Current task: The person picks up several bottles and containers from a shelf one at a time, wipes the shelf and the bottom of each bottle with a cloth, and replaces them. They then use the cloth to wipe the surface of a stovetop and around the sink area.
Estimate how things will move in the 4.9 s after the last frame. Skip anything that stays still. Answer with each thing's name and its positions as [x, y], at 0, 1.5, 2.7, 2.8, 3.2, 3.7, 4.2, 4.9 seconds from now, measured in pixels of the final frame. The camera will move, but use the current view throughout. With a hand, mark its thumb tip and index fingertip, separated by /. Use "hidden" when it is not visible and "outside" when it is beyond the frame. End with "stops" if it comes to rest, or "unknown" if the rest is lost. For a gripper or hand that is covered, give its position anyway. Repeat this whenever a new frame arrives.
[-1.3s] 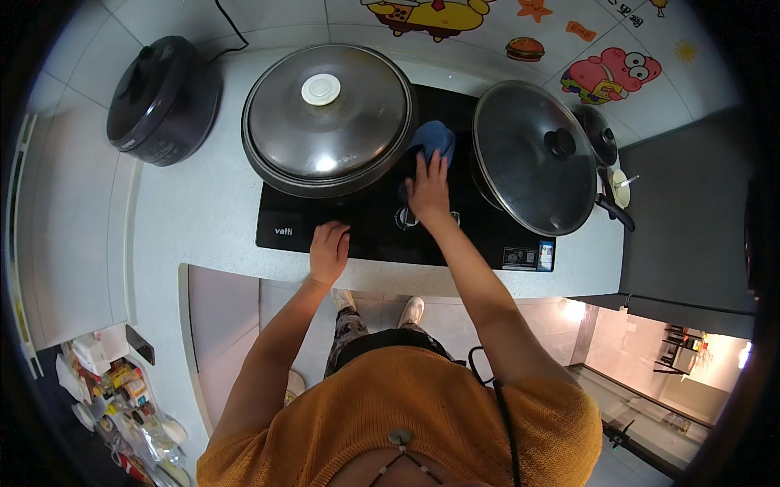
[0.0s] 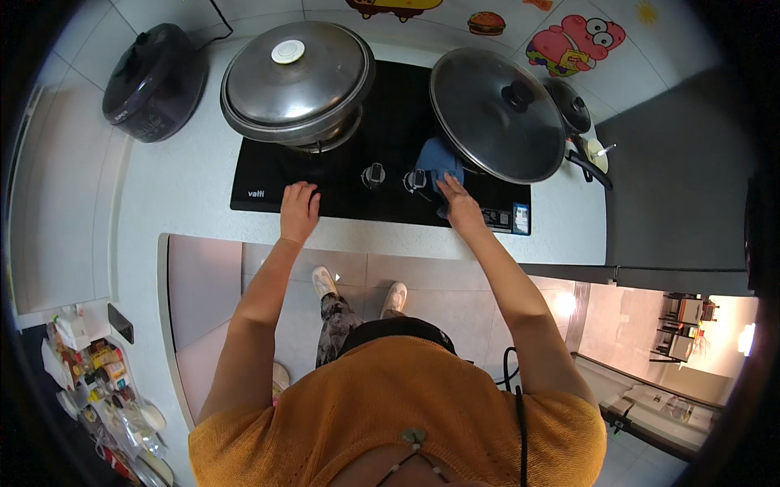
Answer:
blue cleaning cloth: [439, 164] [395, 158] [330, 207] [358, 211] [509, 231] [536, 209] [527, 138] [524, 144]
left hand: [316, 194]/[315, 186] [327, 205]/[322, 195] [311, 224]/[311, 214] [329, 225]/[330, 216] [425, 236]/[427, 226] [474, 223]/[475, 215] [475, 230]/[473, 218] [490, 230]/[490, 220]
right hand: [456, 206]/[442, 183] [393, 195]/[391, 175] [349, 235]/[334, 221] [374, 242]/[355, 227] [513, 256]/[506, 241] [536, 228]/[531, 214] [522, 155]/[518, 140] [510, 167]/[512, 151]

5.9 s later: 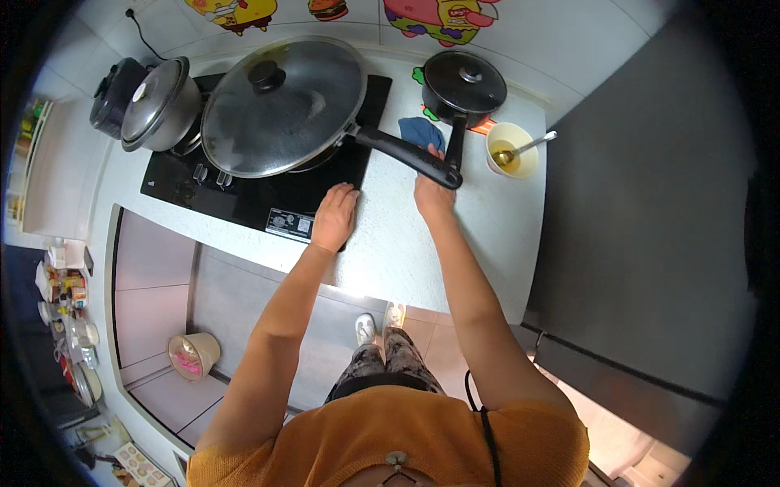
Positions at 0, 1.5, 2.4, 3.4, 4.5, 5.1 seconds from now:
blue cleaning cloth: [422, 135] [501, 251] [539, 174] [296, 328] outside outside
left hand: [351, 205]/[356, 191] [413, 257]/[421, 247] [425, 235]/[431, 221] [237, 437]/[232, 433] outside outside
right hand: [423, 170]/[425, 151] [499, 281]/[507, 263] [532, 197]/[540, 181] [298, 329]/[298, 323] outside outside

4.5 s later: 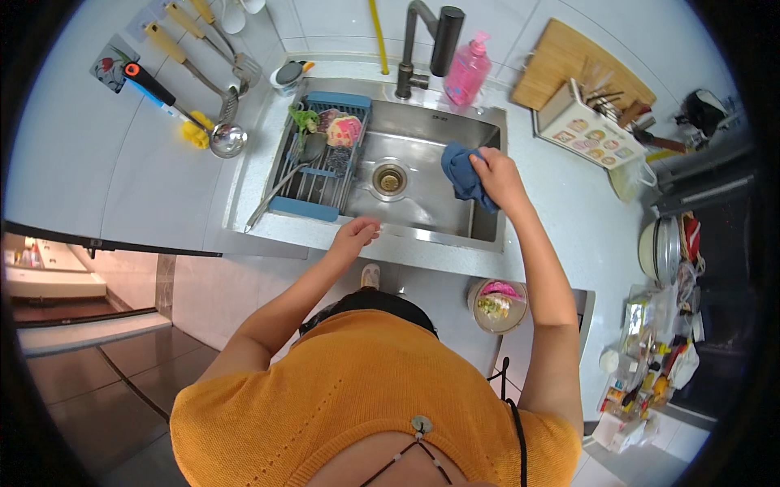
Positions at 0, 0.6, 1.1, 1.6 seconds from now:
blue cleaning cloth: [466, 173] [400, 105] [362, 89] [364, 94]
left hand: [373, 225]/[379, 225] [344, 184]/[348, 179] [343, 196]/[345, 189] [357, 195]/[359, 190]
right hand: [474, 157]/[479, 159] [404, 87]/[409, 83] [353, 95]/[354, 77] [358, 98]/[354, 87]

